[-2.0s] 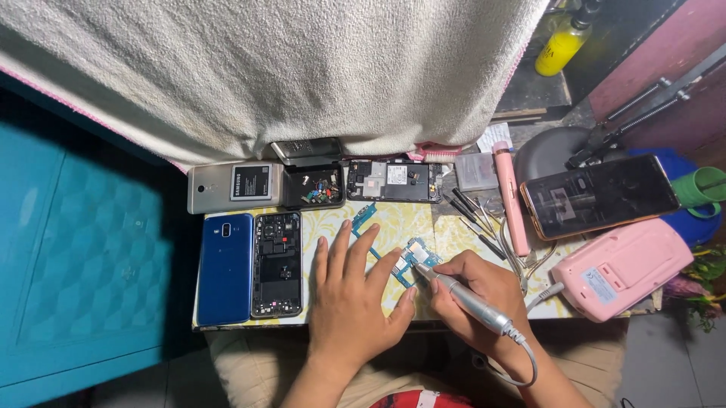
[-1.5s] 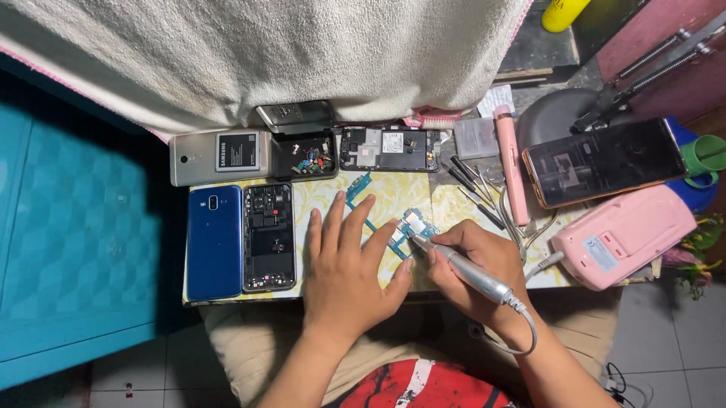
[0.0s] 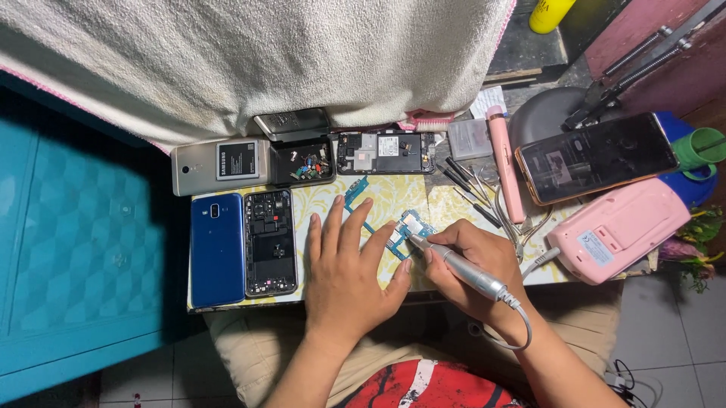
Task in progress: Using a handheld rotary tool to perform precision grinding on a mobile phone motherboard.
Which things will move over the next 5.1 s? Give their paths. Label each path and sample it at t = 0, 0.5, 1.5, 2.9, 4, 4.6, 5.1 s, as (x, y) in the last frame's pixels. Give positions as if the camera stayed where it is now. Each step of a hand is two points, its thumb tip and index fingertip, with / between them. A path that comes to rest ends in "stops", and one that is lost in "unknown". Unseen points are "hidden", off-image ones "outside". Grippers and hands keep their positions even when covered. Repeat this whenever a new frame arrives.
left hand: (406, 264)/(393, 224) (404, 262)/(393, 224) (404, 263)/(393, 224) (405, 261)/(391, 225) (404, 260)/(391, 222) (407, 258)/(386, 221) (408, 258)/(395, 210)
right hand: (427, 255)/(433, 245) (428, 255)/(434, 248) (429, 255)/(435, 250) (431, 247)/(436, 244) (427, 251)/(433, 238) (441, 242)/(439, 228) (423, 255)/(433, 244)

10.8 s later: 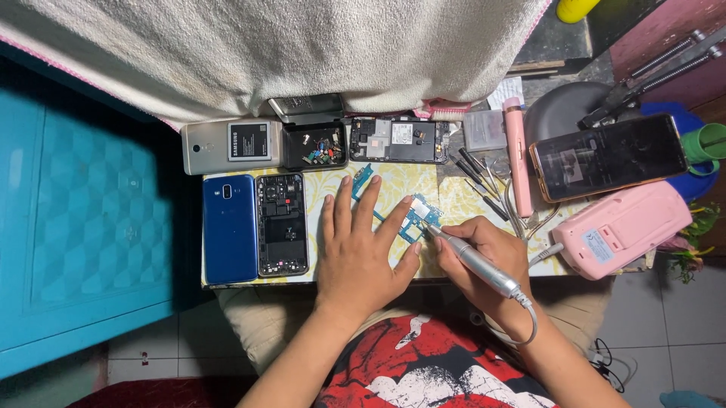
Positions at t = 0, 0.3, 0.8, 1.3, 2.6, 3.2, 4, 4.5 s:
silver handheld rotary tool: (479, 264) (480, 264) (488, 272) stops
right hand: (438, 247)/(448, 237) (438, 247)/(449, 237) (444, 250)/(453, 248) (450, 253)/(460, 255) stops

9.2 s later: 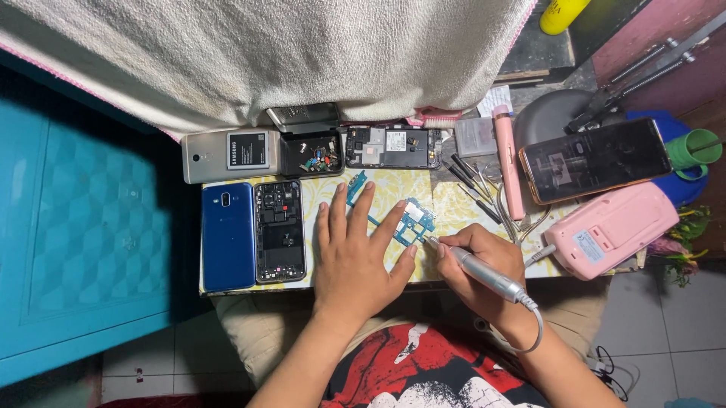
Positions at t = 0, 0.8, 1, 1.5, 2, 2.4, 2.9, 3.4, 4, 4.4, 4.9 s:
right hand: (443, 251)/(446, 248) (434, 247)/(439, 237) (432, 247)/(438, 235) (433, 247)/(438, 238) (434, 246)/(439, 237) (438, 244)/(444, 235) stops

